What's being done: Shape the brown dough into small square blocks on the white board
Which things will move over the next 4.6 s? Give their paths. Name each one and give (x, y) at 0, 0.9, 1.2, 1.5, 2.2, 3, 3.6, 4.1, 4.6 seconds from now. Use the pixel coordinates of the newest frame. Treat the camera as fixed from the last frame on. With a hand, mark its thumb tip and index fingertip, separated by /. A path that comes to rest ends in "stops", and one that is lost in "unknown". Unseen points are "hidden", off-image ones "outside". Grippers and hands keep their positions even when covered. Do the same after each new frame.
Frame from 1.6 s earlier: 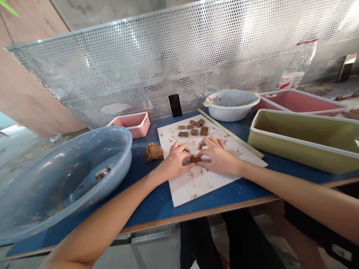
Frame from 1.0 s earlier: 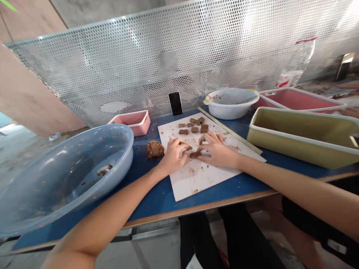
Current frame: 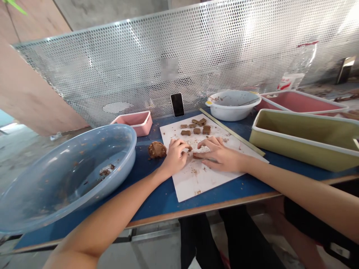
left hand: (182, 152)/(192, 151) (182, 153)/(191, 152) (182, 153)/(191, 152) (182, 153)/(191, 153) (182, 153)/(191, 152) (198, 159)/(196, 155) stops
right hand: (202, 161)/(192, 156) (206, 160)/(198, 160) (207, 158)/(199, 159) (206, 158)/(198, 157) (205, 161)/(194, 156) (198, 157)/(200, 156) (197, 155)/(200, 157) (198, 156)/(200, 155) (197, 156)/(198, 157)

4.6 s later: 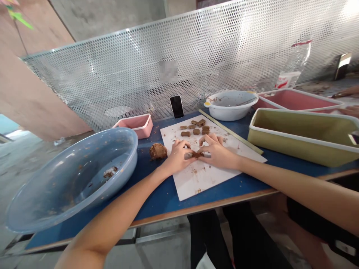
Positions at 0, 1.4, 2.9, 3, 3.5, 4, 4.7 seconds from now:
left hand: (197, 159)/(196, 157) (196, 158)/(194, 158) (181, 147)/(187, 144) stops
right hand: (197, 156)/(198, 157) (199, 157)/(200, 158) (204, 163)/(191, 159) (204, 162)/(191, 159) (206, 165)/(191, 155) (209, 163)/(194, 159) (209, 161)/(195, 157)

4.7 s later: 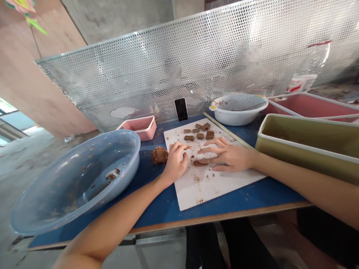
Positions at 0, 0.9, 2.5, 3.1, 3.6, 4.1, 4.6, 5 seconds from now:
left hand: (184, 153)/(190, 149) (184, 153)/(191, 150) (186, 157)/(194, 160) (186, 166)/(194, 170) (185, 167)/(195, 170) (184, 166)/(199, 163) (187, 158)/(195, 158) (187, 160)/(195, 159)
right hand: (213, 168)/(199, 163) (214, 167)/(203, 163) (280, 127)/(280, 132) (205, 161)/(200, 159) (208, 162)/(208, 163) (205, 171)/(203, 161) (203, 171)/(200, 164) (204, 171)/(200, 160)

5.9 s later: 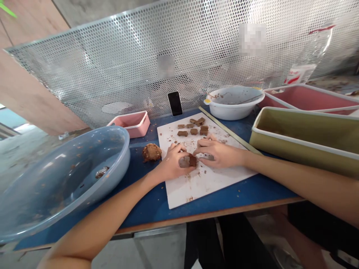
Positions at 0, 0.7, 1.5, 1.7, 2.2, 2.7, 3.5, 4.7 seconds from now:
left hand: (196, 169)/(193, 160) (195, 170)/(193, 161) (195, 170)/(193, 159) (195, 170)/(193, 160) (195, 170)/(193, 160) (195, 170)/(193, 160) (179, 152)/(187, 150) (178, 154)/(186, 151)
right hand: (199, 159)/(195, 159) (201, 169)/(195, 169) (203, 171)/(199, 171) (203, 165)/(193, 164) (200, 169)/(196, 168) (199, 166)/(197, 167) (197, 161)/(204, 166) (199, 167)/(191, 163)

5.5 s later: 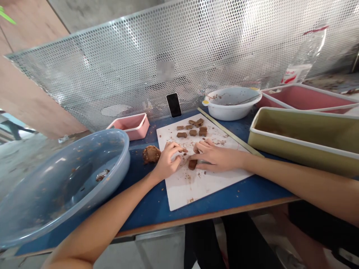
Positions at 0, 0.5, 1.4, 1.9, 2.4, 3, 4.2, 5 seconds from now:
left hand: (178, 156)/(186, 153) (178, 156)/(187, 154) (178, 156)/(186, 155) (191, 169)/(197, 157) (193, 174)/(199, 154) (198, 175)/(202, 153) (199, 173)/(199, 154) (199, 174)/(199, 155)

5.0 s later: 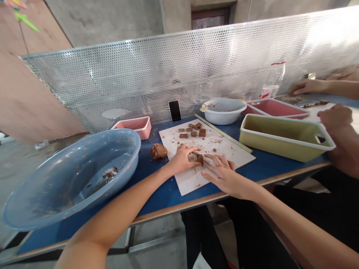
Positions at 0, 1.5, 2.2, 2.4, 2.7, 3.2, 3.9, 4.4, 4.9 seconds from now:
left hand: (203, 165)/(201, 151) (185, 156)/(196, 157) (183, 153)/(192, 155) (183, 154)/(191, 155) (182, 154)/(192, 154) (182, 154)/(191, 154) (182, 154)/(191, 155) (203, 165)/(200, 139) (204, 166)/(200, 140)
right hand: (200, 171)/(198, 169) (202, 164)/(200, 157) (208, 169)/(197, 163) (206, 164)/(196, 160) (207, 163)/(196, 160) (206, 162)/(195, 160) (206, 161)/(196, 158) (206, 160)/(197, 159) (205, 160)/(198, 160)

